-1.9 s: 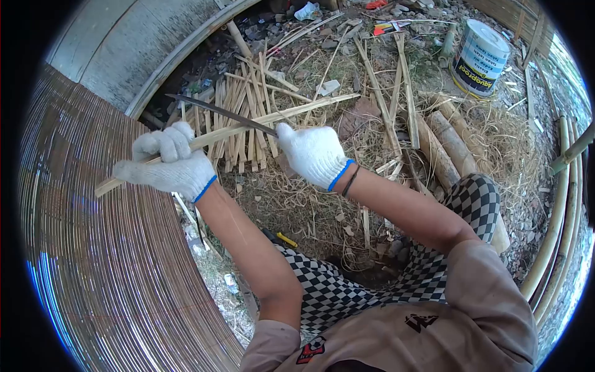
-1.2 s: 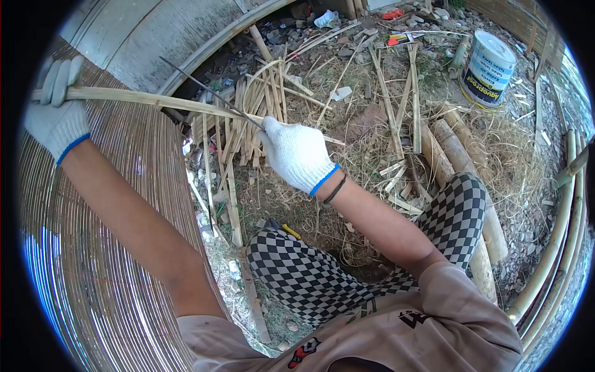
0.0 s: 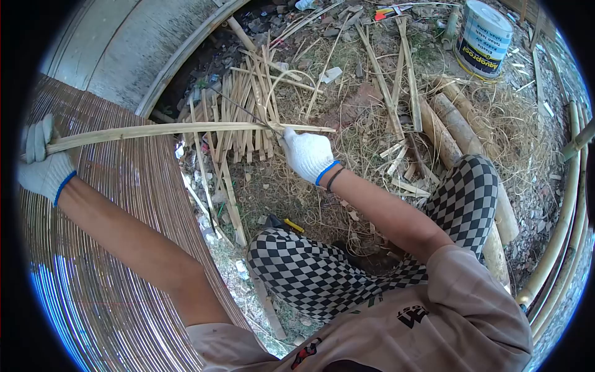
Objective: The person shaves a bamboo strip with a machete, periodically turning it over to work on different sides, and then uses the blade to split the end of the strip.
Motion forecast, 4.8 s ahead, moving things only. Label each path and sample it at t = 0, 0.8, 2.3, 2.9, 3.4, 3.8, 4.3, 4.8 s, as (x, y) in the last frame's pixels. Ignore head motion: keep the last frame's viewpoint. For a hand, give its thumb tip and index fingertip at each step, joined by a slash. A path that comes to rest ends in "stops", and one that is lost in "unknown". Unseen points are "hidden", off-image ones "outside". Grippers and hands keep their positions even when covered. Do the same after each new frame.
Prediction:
long bamboo strip: (191, 127) (196, 123) (208, 127) (209, 130) (202, 133) (199, 130) (192, 109) (201, 102)
machete: (260, 121) (267, 118) (323, 129) (328, 131) (337, 132) (310, 133) (333, 127) (340, 134)
right hand: (286, 146)/(290, 140) (282, 143)/(291, 137) (333, 148)/(335, 147) (325, 145)/(329, 146) (339, 149)/(342, 148) (329, 150)/(332, 148) (339, 144)/(342, 147) (341, 147)/(346, 147)

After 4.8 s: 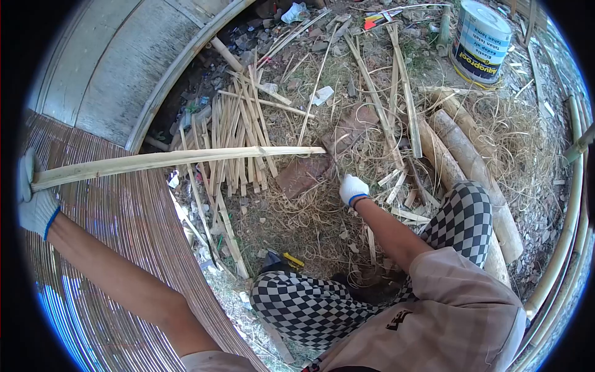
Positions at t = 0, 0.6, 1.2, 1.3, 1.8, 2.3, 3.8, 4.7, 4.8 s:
long bamboo strip: (181, 157) (98, 148) (90, 149) (90, 147) (116, 152) (124, 140) (118, 129) (132, 120) (121, 130)
machete: (335, 165) (250, 117) (101, 117) (99, 108) (111, 117) (135, 113) (128, 120) (172, 121) (175, 117)
right hand: (337, 179)/(342, 178) (273, 145)/(279, 138) (121, 134)/(140, 110) (118, 133)/(138, 104) (141, 141)/(152, 115) (159, 134)/(173, 115) (155, 139)/(169, 127) (201, 145)/(213, 132) (207, 139)/(219, 126)

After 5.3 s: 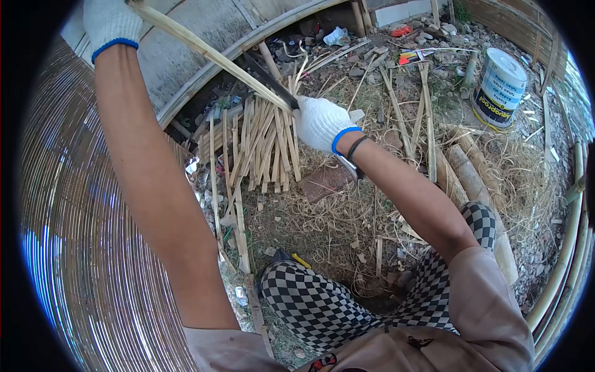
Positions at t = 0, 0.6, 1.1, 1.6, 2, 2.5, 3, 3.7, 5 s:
long bamboo strip: (228, 66) (215, 101) (229, 125) (225, 129) (229, 128) (231, 125) (217, 129) (233, 168) (208, 210)
machete: (281, 92) (302, 124) (267, 133) (290, 130) (269, 136) (294, 137) (311, 156) (273, 168) (352, 181)
right hand: (294, 116)/(300, 112) (315, 154)/(318, 145) (307, 163)/(310, 153) (306, 162)/(310, 155) (305, 164)/(309, 158) (311, 162)/(317, 160) (324, 175)/(337, 185) (294, 188)/(309, 194) (343, 199)/(347, 201)

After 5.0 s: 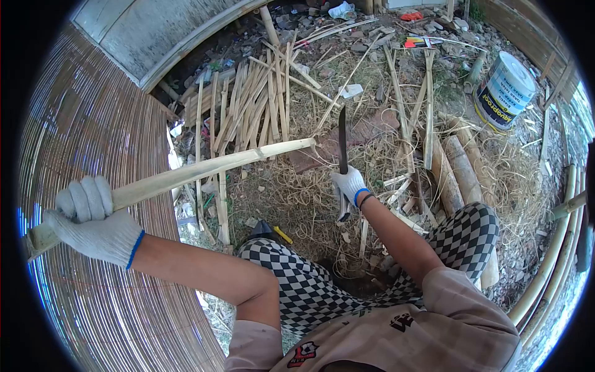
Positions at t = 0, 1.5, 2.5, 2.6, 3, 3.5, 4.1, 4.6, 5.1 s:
long bamboo strip: (181, 176) (157, 161) (179, 151) (183, 151) (188, 154) (197, 151) (195, 151) (192, 155) (139, 165)
machete: (343, 156) (252, 132) (276, 136) (268, 136) (296, 147) (291, 143) (309, 151) (319, 148) (331, 160)
left hand: (51, 210)/(79, 224) (74, 151)/(108, 164) (76, 151)/(106, 169) (77, 152)/(107, 171) (80, 157)/(105, 173) (79, 160)/(107, 168) (80, 162)/(104, 170) (77, 175)/(105, 168) (75, 187)/(89, 164)
right hand: (332, 174)/(336, 177) (272, 157)/(281, 150) (290, 162)/(294, 157) (288, 164)/(291, 159) (299, 163)/(305, 160) (310, 163)/(314, 159) (316, 166)/(322, 166) (321, 162)/(324, 164) (334, 175)/(337, 180)

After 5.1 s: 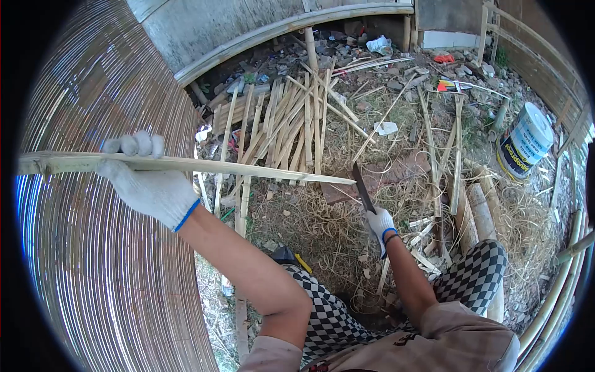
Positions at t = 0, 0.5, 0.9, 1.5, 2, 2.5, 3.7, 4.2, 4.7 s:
long bamboo strip: (191, 165) (191, 122) (217, 125) (204, 133) (247, 136) (337, 176) (339, 205) (341, 201) (326, 201)
machete: (364, 195) (374, 124) (411, 138) (401, 151) (381, 149) (320, 143) (316, 160) (312, 161) (311, 155)
left hand: (102, 168)/(123, 146) (179, 115)/(199, 107) (147, 104)/(160, 87) (156, 114)/(160, 113) (141, 125)/(181, 104) (160, 217)/(267, 205) (187, 277)/(273, 255) (187, 274)/(268, 254) (174, 263)/(248, 254)
right hand: (367, 211)/(367, 215) (383, 149)/(384, 152) (420, 163)/(418, 167) (410, 174)/(411, 183) (393, 175)/(395, 175) (357, 189)/(366, 184) (338, 206)/(347, 199) (348, 197)/(352, 189) (347, 190)/(350, 181)

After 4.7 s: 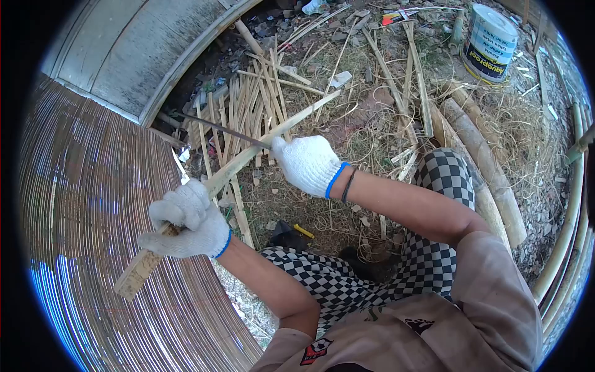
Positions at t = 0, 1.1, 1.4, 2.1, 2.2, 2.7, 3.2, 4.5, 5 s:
long bamboo strip: (229, 171) (215, 175) (223, 175) (197, 182) (173, 182) (164, 90) (198, 72) (216, 92) (212, 98)
machete: (242, 137) (275, 121) (280, 131) (281, 123) (264, 124) (292, 120) (287, 106) (272, 108) (310, 130)
left hand: (137, 247)/(184, 230) (131, 244)/(164, 237) (138, 244)/(168, 239) (72, 287)/(97, 280) unknown
right hand: (286, 153)/(287, 143) (299, 144)/(303, 138) (305, 140)/(309, 139) (299, 137)/(310, 139) (287, 141)/(299, 144) (292, 133)/(296, 138) (303, 131)/(305, 123) (302, 134)/(302, 131) (315, 145)/(317, 143)

